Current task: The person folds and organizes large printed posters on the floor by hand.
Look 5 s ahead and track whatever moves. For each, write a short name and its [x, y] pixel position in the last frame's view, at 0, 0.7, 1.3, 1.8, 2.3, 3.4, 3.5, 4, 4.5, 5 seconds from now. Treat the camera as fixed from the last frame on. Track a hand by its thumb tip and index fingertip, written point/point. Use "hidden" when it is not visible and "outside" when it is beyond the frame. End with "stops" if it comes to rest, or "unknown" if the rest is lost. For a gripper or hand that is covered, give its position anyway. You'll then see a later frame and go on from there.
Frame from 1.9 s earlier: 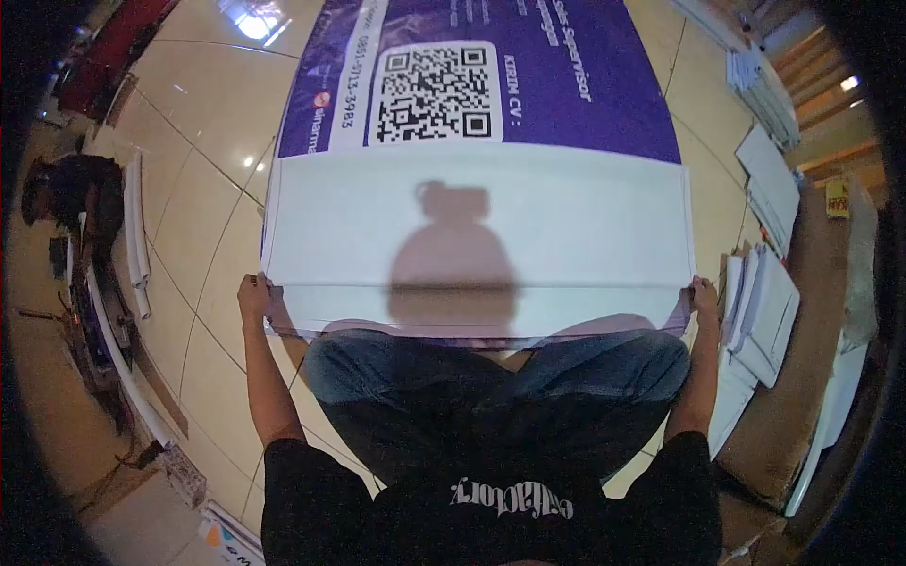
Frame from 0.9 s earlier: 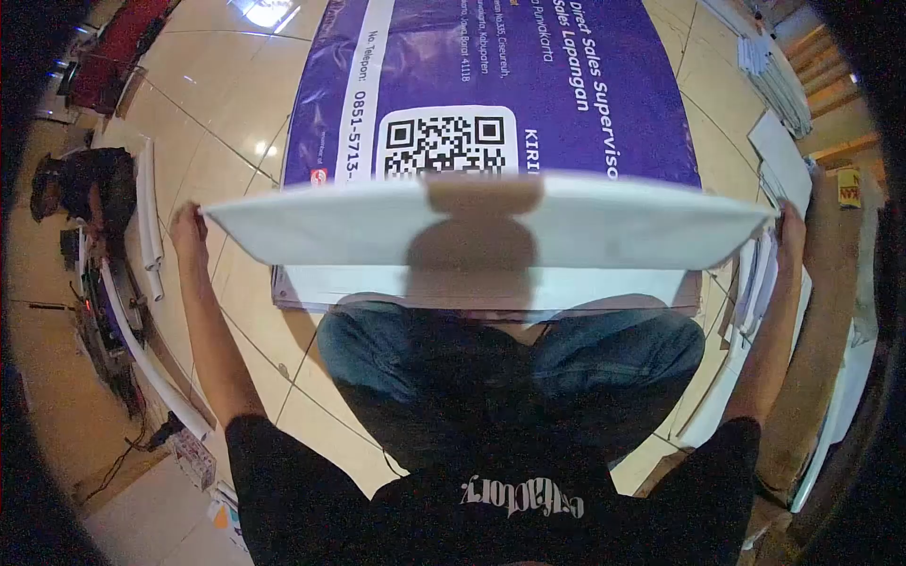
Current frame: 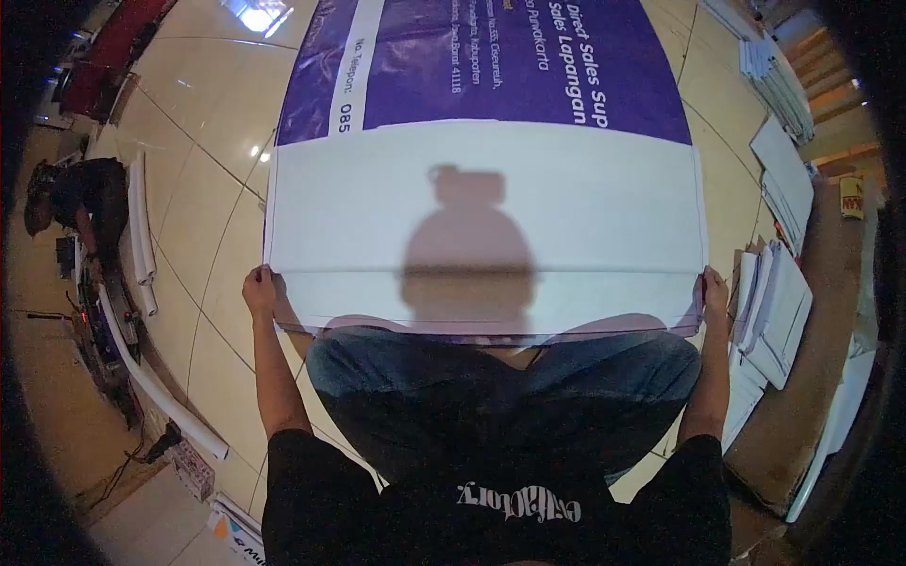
purple printed banner with white back: [484, 170] [481, 249] [473, 242] [490, 192] [494, 187] [483, 175] [482, 170] [483, 172] [500, 261] [474, 301]
left hand: [264, 265]/[260, 263] [220, 326]/[215, 325] [177, 243]/[181, 240] [261, 282]/[264, 274] [264, 276]/[260, 282] [245, 233]/[242, 233] [261, 244]/[261, 244] [266, 274]/[263, 275] [210, 312]/[206, 311] [168, 286]/[169, 289]
right hand: [709, 268]/[702, 268] [745, 330]/[745, 325] [789, 234]/[783, 229] [707, 282]/[704, 277] [715, 281]/[712, 282] [722, 247]/[719, 244] [706, 260]/[703, 262] [708, 274]/[703, 275] [758, 313]/[756, 311] [796, 288]/[790, 283]

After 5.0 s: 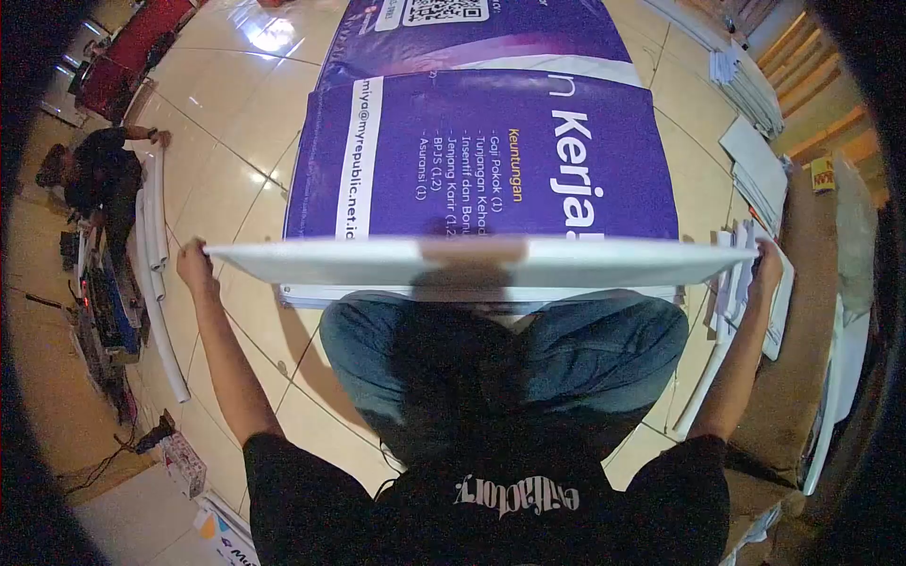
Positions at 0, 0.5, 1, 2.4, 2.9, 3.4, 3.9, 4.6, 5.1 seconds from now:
purple printed banner with white back: [478, 226] [480, 186] [481, 192] [483, 208] [496, 217] [477, 265] [471, 220] [473, 228] [481, 262]
left hand: [198, 241]/[198, 244] [282, 259]/[282, 260] [264, 256]/[257, 258] [282, 285]/[279, 280] [285, 273]/[274, 278] [207, 289]/[205, 288] [217, 219]/[216, 219] [284, 286]/[280, 292] [179, 216]/[174, 217]
right hand: [765, 240]/[758, 237] [686, 266]/[680, 268] [705, 255]/[702, 258] [689, 279]/[686, 278] [692, 274]/[690, 276] [756, 282]/[755, 271] [756, 215]/[751, 210] [691, 270]/[691, 271] [771, 221]/[770, 224]

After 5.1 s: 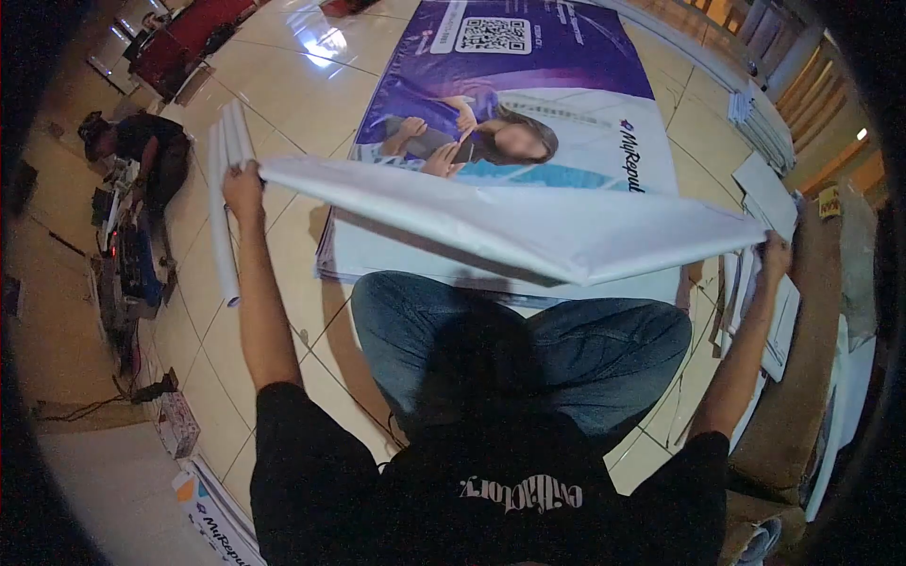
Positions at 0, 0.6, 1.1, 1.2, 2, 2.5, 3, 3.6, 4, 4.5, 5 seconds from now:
purple printed banner with white back: [510, 226] [528, 120] outside outside [521, 179] [511, 203] [520, 191] [515, 197] [549, 161] [548, 134] [512, 142]
left hand: [253, 162]/[246, 164] [192, 47]/[191, 59] [181, 21]/[180, 23] [200, 67]/[198, 66] [330, 244]/[325, 246] [269, 212]/[264, 214] [334, 214]/[329, 221] [336, 228]/[343, 228] [428, 120]/[430, 123] [513, 146]/[513, 151] [476, 216]/[459, 219]
right hand: [768, 230]/[768, 234] [832, 153]/[834, 150] [827, 111]/[820, 104] [818, 134]/[812, 130] [701, 255]/[699, 253] [760, 252]/[754, 251] [691, 254]/[694, 253] [704, 259]/[699, 262] [690, 296]/[684, 299] [588, 247]/[581, 250] [571, 234]/[582, 238]

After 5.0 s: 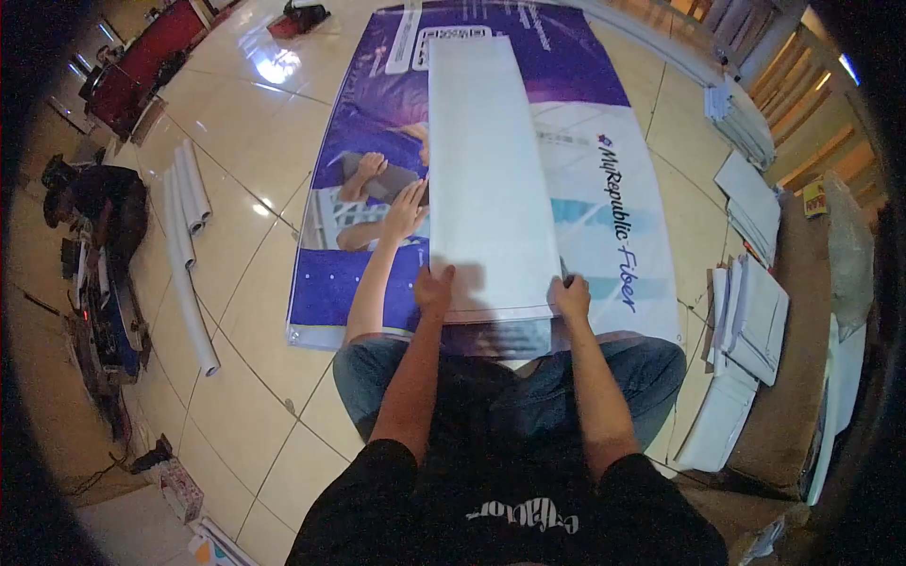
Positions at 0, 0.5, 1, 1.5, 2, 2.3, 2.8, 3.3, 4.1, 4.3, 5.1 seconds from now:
purple printed banner with white back: [488, 184] [497, 191] [501, 195] [493, 191] [490, 139] [491, 138] [498, 206] [498, 196] [499, 154] [495, 157] [497, 170]
left hand: [453, 269]/[435, 271] [462, 288]/[449, 287] [441, 267]/[451, 236] [451, 256]/[462, 232] [436, 205]/[431, 207] [435, 206]/[429, 213] [411, 288]/[402, 285] [435, 249]/[450, 208] [447, 207]/[438, 208] [444, 220]/[437, 217] [441, 227]/[435, 237]
right hand: [559, 280]/[570, 280] [560, 292]/[555, 291] [564, 267]/[558, 235] [556, 246]/[547, 235] [549, 192]/[558, 203] [549, 191]/[556, 204] [583, 284]/[586, 279] [566, 257]/[545, 214] [567, 201]/[567, 197] [562, 212]/[564, 205] [564, 226]/[567, 227]

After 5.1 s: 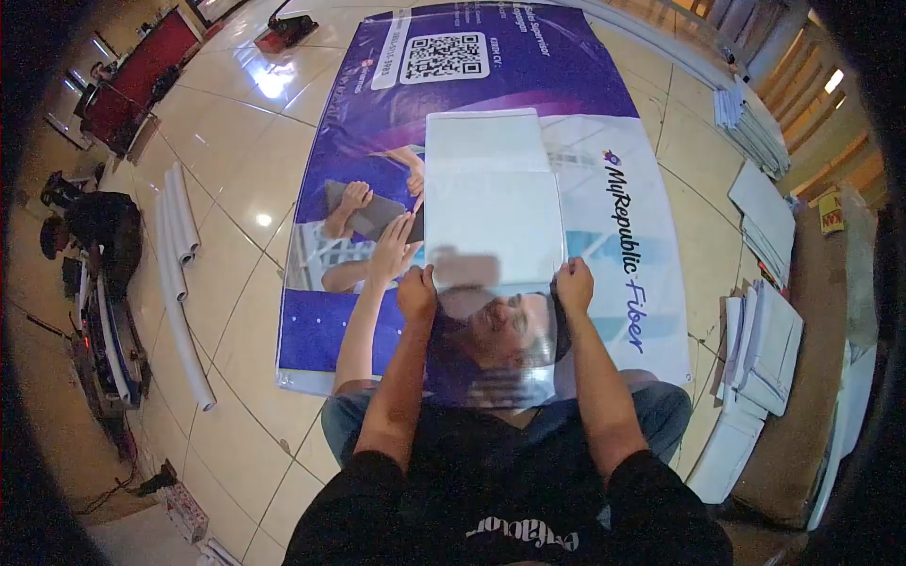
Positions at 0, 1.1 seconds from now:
purple printed banner with white back: [491, 202] [485, 265]
left hand: [429, 270]/[424, 280] [415, 321]/[429, 259]
right hand: [567, 265]/[570, 265] [571, 302]/[545, 249]

